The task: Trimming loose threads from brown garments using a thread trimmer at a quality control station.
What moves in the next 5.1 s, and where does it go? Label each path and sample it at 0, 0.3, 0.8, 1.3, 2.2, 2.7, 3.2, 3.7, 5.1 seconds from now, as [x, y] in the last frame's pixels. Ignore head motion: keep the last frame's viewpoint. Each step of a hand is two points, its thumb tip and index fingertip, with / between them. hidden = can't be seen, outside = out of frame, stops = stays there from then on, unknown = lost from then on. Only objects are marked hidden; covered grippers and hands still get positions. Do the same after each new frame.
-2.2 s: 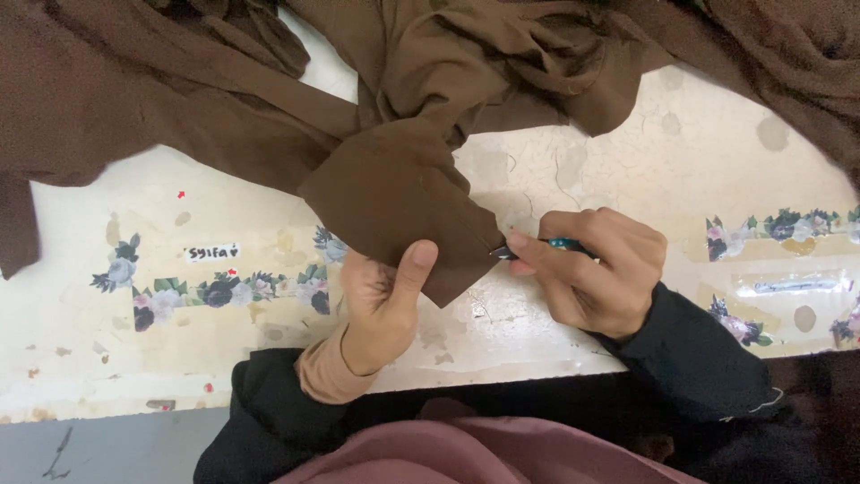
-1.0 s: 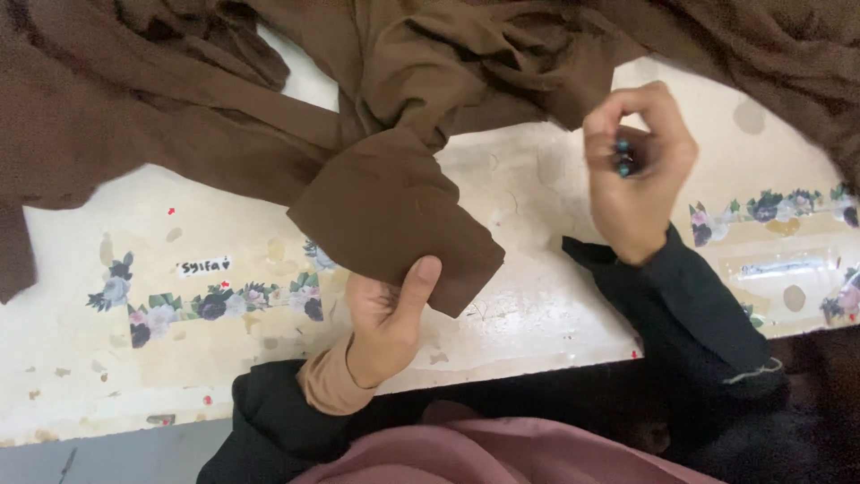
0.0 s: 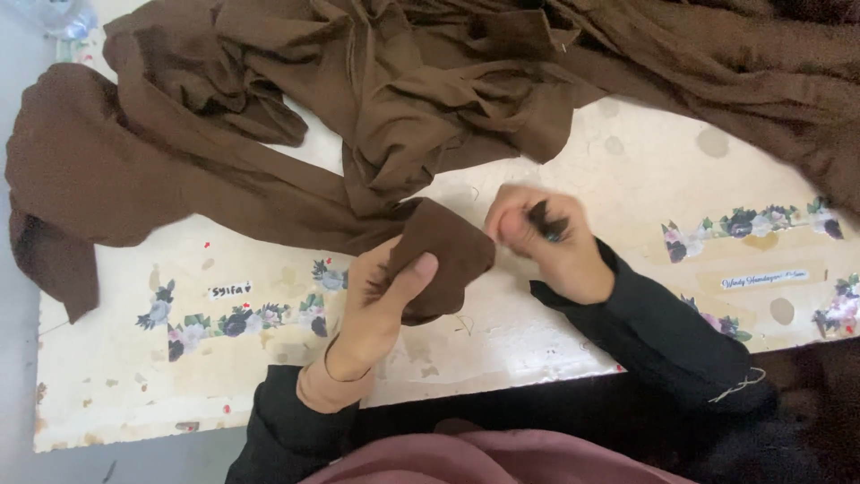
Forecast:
black and teal thread snips: [547, 223] [526, 239] [496, 252] [522, 217] [551, 248] [530, 245] [555, 176] [486, 206] [489, 222]
brown collared shirt: [363, 134] [359, 137] [356, 136] [355, 146] [368, 145] [354, 146] [344, 146] [332, 139] [331, 133]
left hand: [430, 261]/[440, 255] [393, 239]/[407, 213] [362, 218]/[351, 175] [436, 229]/[428, 211] [324, 222]/[264, 216] [388, 226]/[349, 181] [417, 225]/[409, 224] [421, 246]/[419, 243] [391, 339]/[372, 317]
right hand: [501, 209]/[496, 237] [472, 252]/[474, 238] [458, 243]/[465, 253] [463, 236]/[479, 148] [505, 290]/[469, 234] [478, 256]/[484, 277] [508, 177]/[507, 177] [434, 212]/[438, 238] [446, 222]/[432, 237]

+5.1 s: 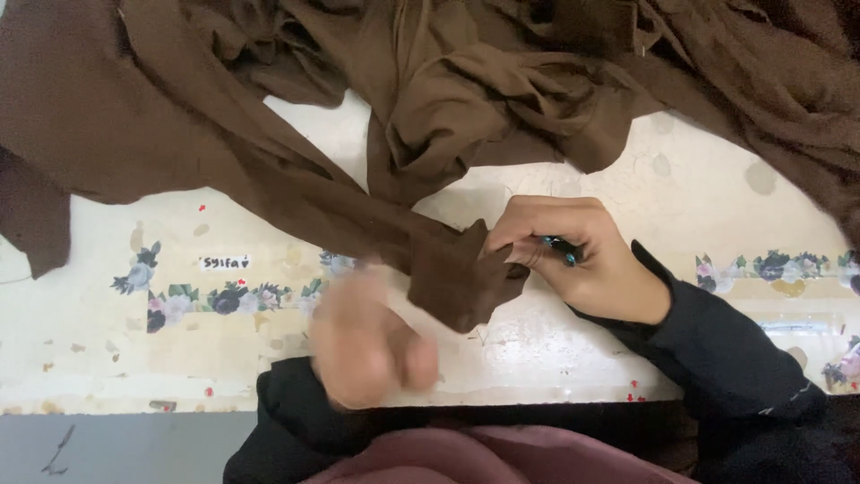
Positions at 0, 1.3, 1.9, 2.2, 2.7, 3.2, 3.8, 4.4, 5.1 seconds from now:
black and teal thread snips: [560, 250] [513, 223] [474, 271] [637, 210] outside [609, 118] [625, 146] [688, 286] [671, 181]
brown collared shirt: [390, 114] [377, 111] [369, 101] [335, 105] outside outside [132, 28] [139, 43] [257, 16]
left hand: [416, 355]/[395, 327] [272, 190]/[304, 182] [237, 183]/[269, 176] [320, 174]/[324, 203] [373, 8]/[355, 18] [489, 49]/outside [368, 21]/outside [513, 139]/[466, 168] [521, 102]/[518, 107]
right hand: [507, 240]/[489, 256] [454, 241]/[454, 244] [431, 298]/[429, 283] [544, 233]/[560, 180] outside [578, 70]/outside [553, 107]/[525, 124] [567, 255]/[535, 258] [578, 76]/[562, 59]

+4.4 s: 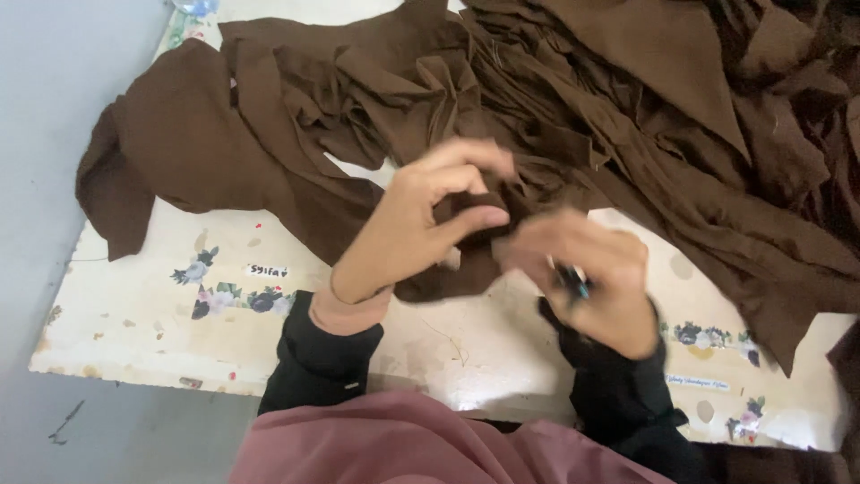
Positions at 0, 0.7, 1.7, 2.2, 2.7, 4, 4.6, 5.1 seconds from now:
black and teal thread snips: [571, 281] [572, 236] [655, 138] [677, 112] hidden [657, 211] [601, 274] [639, 309]
brown collared shirt: [343, 141] [396, 138] [384, 138] [398, 139] [410, 206] [367, 251] [377, 243] [350, 240]
left hand: [501, 206]/[476, 217] [506, 190]/[505, 192] [227, 180]/[158, 145] [364, 203]/[345, 198] [227, 213]/[213, 191] [492, 186]/[515, 175] [513, 219]/[496, 233] [485, 207]/[481, 220]
right hand: [520, 261]/[506, 264] [533, 182]/[526, 175] [529, 204]/[552, 185] [701, 143]/[709, 132] unknown

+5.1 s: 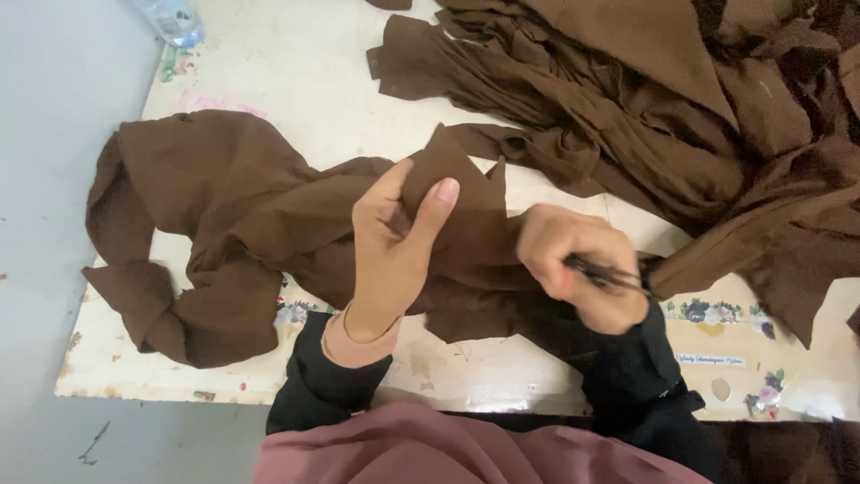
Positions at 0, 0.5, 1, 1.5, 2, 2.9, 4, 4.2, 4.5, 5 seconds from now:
black and teal thread snips: [599, 274] [529, 223] [493, 209] [613, 179] [639, 181] [632, 236] [506, 230] [531, 220] [578, 203] [652, 151]
brown collared shirt: [322, 235] [320, 232] [314, 225] [321, 229] [319, 232] [308, 238] [300, 240] [302, 238] [303, 242] [302, 227]
left hand: [448, 193]/[448, 206] [445, 192]/[451, 199] [444, 188]/[456, 193] [447, 172]/[471, 174] [447, 185]/[463, 183] [454, 205]/[471, 214] [437, 176]/[428, 210] [433, 175]/[424, 209] [455, 193]/[447, 219] [417, 184]/[409, 202]
right hand: [529, 270]/[533, 284] [500, 225]/[505, 195] [499, 208]/[499, 199] [558, 151]/[561, 124] [598, 164]/[550, 180] [565, 206]/[549, 209] [464, 199]/[472, 214] [508, 171]/[504, 197] [536, 199]/[510, 144] [613, 127]/[640, 123]

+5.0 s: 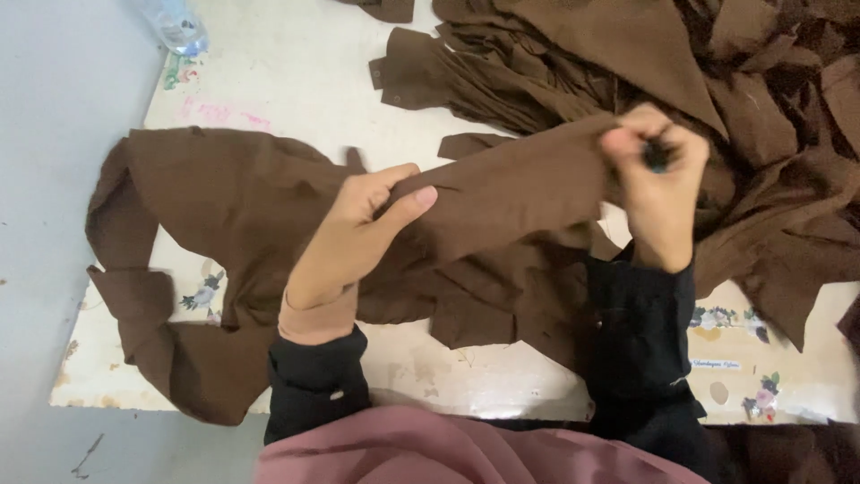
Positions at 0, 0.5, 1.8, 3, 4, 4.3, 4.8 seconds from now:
black and teal thread snips: [656, 156] [553, 234] [579, 203] [535, 232] [557, 206] [645, 152] [606, 228]
brown collared shirt: [316, 229] [323, 235] [312, 236] [312, 254] [320, 265] [377, 246] [402, 262]
left hand: [432, 186]/[423, 204] [432, 197]/[458, 206] [432, 178]/[462, 167] [458, 190]/[457, 219] [502, 256]/[454, 254] [375, 167]/[352, 215] [431, 175]/[392, 220]
right hand: [618, 133]/[644, 129] [503, 201]/[498, 210] [552, 223]/[558, 176] [514, 268]/[507, 209] [514, 230]/[509, 217] [598, 134]/[604, 133] [564, 227]/[545, 189]

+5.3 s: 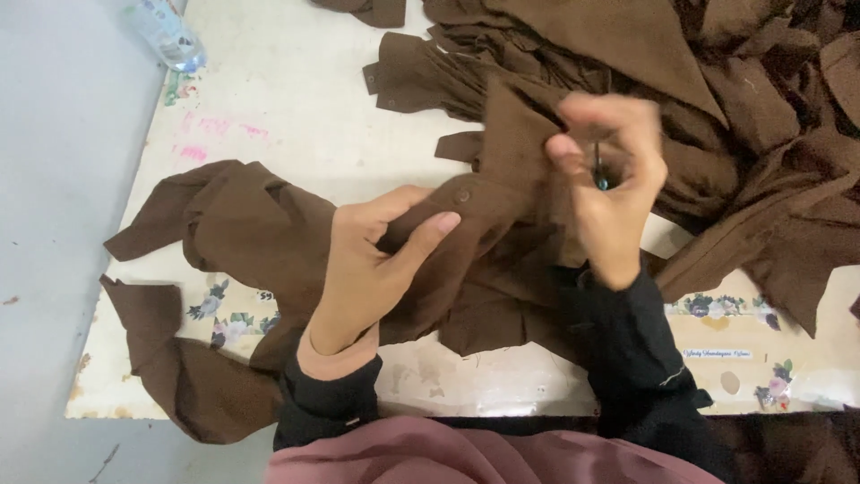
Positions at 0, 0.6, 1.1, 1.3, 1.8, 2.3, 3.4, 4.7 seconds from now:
black and teal thread snips: [601, 171] [609, 215] [599, 194] [559, 207] [538, 312] [523, 384] [544, 358] [547, 367]
brown collared shirt: [309, 269] [341, 263] [336, 260] [406, 290] [420, 278] [417, 245] [405, 300] [406, 302]
left hand: [464, 214]/[464, 220] [463, 240]/[480, 230] [472, 241]/[473, 250] [421, 239]/[412, 214] [301, 149]/[309, 150] [297, 316]/[311, 320] [280, 347]/[257, 338] [408, 339]/[425, 342]
right hand: [557, 135]/[571, 125] [545, 192]/[558, 158] [526, 190]/[533, 160] [502, 251]/[504, 219] [643, 152]/[588, 152] [530, 358]/[506, 353] [529, 346]/[514, 331] [540, 340]/[522, 336]

